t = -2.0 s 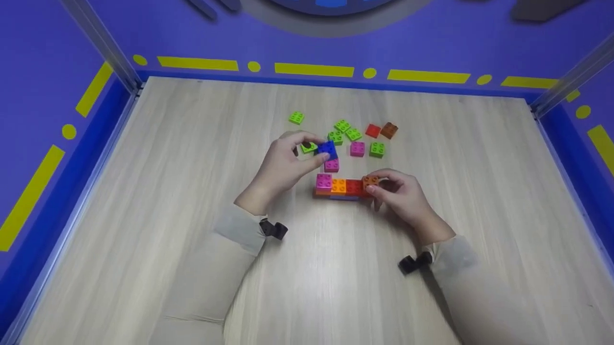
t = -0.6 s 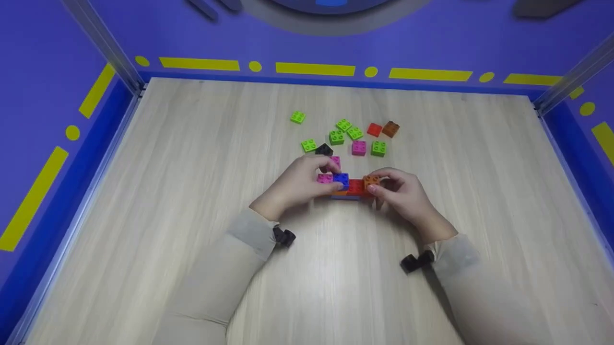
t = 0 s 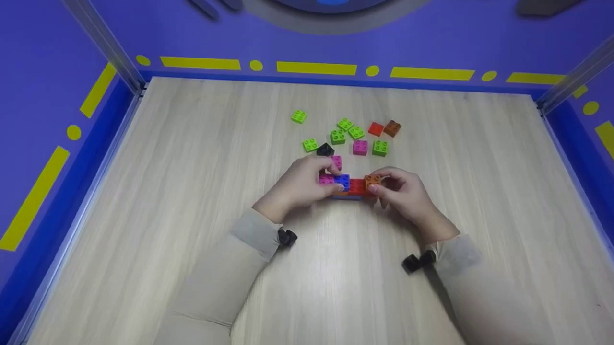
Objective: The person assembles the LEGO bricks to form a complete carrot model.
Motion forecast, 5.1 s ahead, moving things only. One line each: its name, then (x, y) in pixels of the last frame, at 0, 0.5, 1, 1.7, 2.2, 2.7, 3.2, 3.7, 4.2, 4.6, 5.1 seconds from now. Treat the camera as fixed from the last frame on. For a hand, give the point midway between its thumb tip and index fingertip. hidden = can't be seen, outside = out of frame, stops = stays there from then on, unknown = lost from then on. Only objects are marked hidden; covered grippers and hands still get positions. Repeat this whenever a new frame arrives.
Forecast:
lime green square brick: (380, 148) (380, 148) (380, 148) (383, 155) (377, 155) (374, 158) (362, 170) (359, 178) stops
right hand: (371, 186) (383, 171) (393, 158) (386, 160) (384, 159) (378, 162) (367, 174) (362, 182) (360, 186) stops

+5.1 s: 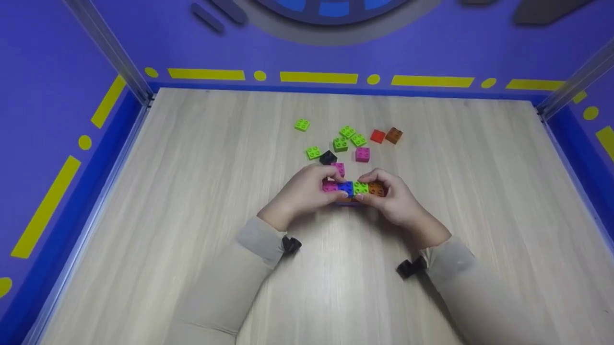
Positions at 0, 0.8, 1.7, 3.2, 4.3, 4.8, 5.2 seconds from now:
black square brick: (328, 158) (328, 158) (328, 158) (321, 163) (335, 178) stops
left hand: (348, 194) (349, 195) (330, 158) (325, 169) (343, 185) stops

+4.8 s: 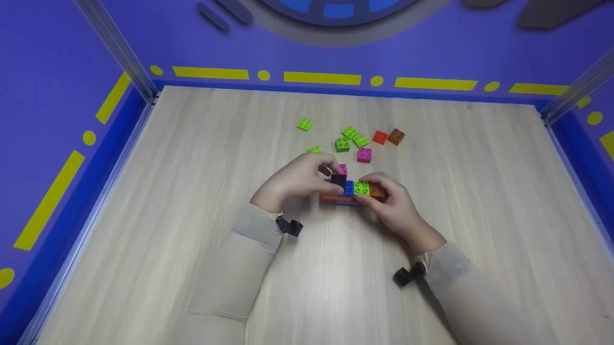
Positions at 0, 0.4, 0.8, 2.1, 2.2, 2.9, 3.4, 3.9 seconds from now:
right hand: (360, 192) (361, 191) (362, 192) (363, 191) (368, 185) (408, 136) (400, 142) (403, 145)

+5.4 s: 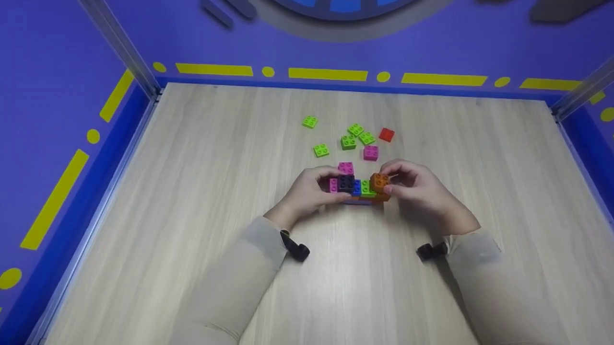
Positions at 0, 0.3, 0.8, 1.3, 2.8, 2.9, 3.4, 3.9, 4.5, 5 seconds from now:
pink square brick: (345, 169) (345, 169) (345, 169) (345, 169) (340, 154) (341, 152) (351, 155) (362, 171) (364, 179) (363, 182)
left hand: (351, 190) (351, 190) (351, 190) (351, 185) (343, 158) (342, 156) (350, 160) (365, 177) (365, 184) (364, 187)

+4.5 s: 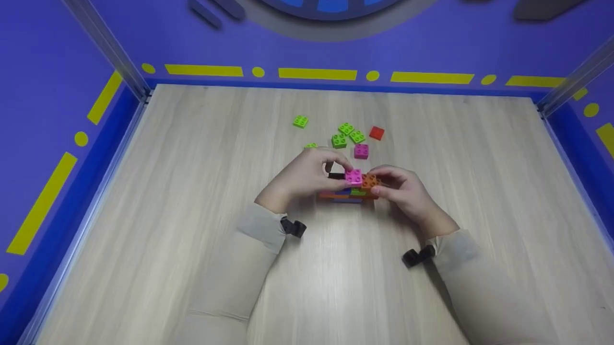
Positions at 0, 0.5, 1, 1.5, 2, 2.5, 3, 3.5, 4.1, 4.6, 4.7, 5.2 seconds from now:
left hand: (355, 182) (355, 184) (354, 186) (357, 187) (360, 189) (360, 189) (361, 181) (343, 139) (343, 149) (342, 146) (340, 144) (331, 148)

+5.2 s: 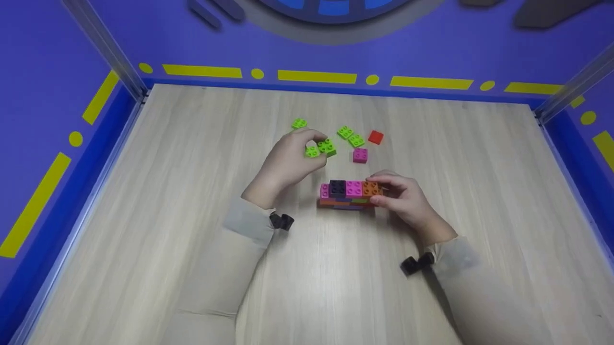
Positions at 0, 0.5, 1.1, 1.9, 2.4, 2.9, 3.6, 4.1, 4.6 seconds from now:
lime green square brick: (327, 148) (333, 161) (345, 180) (348, 185) stops
left hand: (330, 152) (337, 166) (348, 185) (350, 190) stops
right hand: (372, 192) (372, 193) (372, 193) (371, 192) (379, 181) (384, 157) (368, 158) (367, 163) (375, 164)

